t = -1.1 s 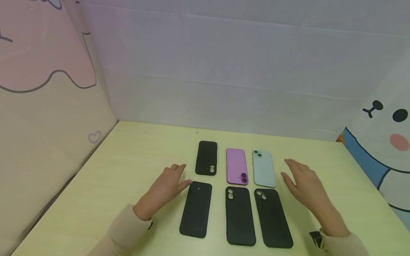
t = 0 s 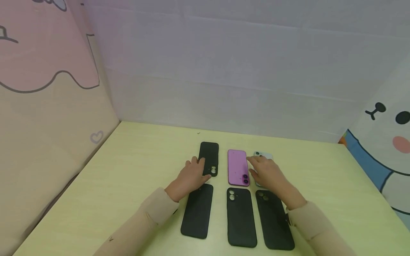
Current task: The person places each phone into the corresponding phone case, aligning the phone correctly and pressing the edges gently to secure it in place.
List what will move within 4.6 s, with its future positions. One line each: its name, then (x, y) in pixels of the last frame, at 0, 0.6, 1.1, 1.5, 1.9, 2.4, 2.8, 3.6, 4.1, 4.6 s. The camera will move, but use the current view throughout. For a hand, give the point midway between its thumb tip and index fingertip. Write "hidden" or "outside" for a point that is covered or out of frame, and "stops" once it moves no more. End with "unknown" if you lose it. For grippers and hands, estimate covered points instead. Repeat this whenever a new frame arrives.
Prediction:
left hand: (206, 168) (211, 166) (211, 166) (210, 165) (208, 165) (208, 164) (206, 162) (199, 154) (198, 152) (196, 149)
right hand: (248, 164) (240, 169) (235, 173) (236, 173) (235, 174) (236, 177) (236, 175) (238, 172) (240, 162) (242, 164)

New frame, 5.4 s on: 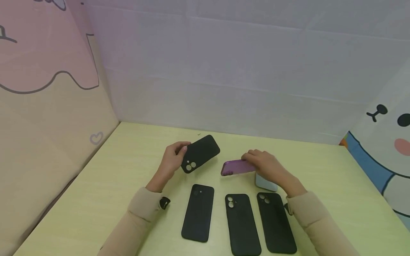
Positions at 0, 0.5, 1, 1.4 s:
pink phone: (240, 167) (245, 164) (247, 169) (248, 172)
left hand: (187, 146) (181, 140) (180, 138) (184, 140)

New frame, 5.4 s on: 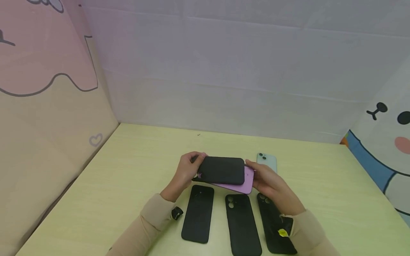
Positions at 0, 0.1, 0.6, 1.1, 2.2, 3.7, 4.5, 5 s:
black phone case: (219, 170) (219, 170) (221, 170) (223, 171) (225, 170) (230, 160) stops
left hand: (205, 155) (205, 155) (207, 154) (209, 155) (207, 154) (208, 164) (206, 162) (208, 160)
right hand: (243, 164) (243, 165) (246, 164) (245, 162) (244, 162) (250, 152) stops

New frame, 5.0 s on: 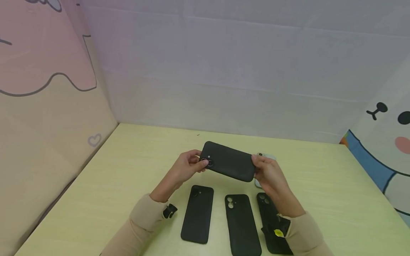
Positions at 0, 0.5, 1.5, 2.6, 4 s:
left hand: (207, 160) (206, 159) (205, 154) (213, 161) (219, 169)
right hand: (249, 156) (247, 157) (239, 167) (233, 174) (232, 172)

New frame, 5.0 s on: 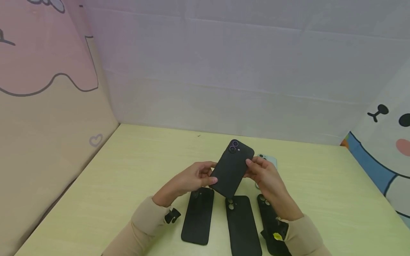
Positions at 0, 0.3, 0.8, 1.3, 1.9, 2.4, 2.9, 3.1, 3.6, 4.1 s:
black phone case: (231, 169) (234, 166) (231, 161) (227, 162) (224, 163) (224, 163) (221, 164) (221, 164) (220, 168) (221, 170)
left hand: (219, 174) (219, 173) (219, 171) (213, 169) (210, 168) (208, 165) (205, 164) (205, 164) (205, 168) (205, 169)
right hand: (245, 162) (249, 161) (247, 158) (247, 159) (246, 162) (245, 161) (239, 167) (239, 170) (239, 174) (239, 179)

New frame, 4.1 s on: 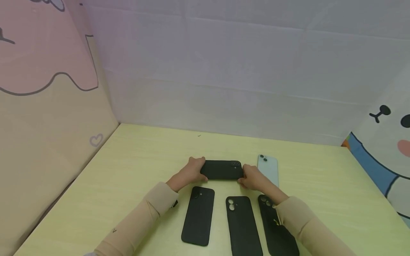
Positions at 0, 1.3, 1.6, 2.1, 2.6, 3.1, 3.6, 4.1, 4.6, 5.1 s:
left hand: (206, 170) (206, 169) (206, 168) (202, 183) (205, 199) (207, 203) (206, 202) (207, 202) (202, 194) (200, 190)
right hand: (240, 179) (240, 179) (241, 177) (242, 184) (236, 201) (233, 208) (233, 212) (232, 208) (238, 200) (239, 197)

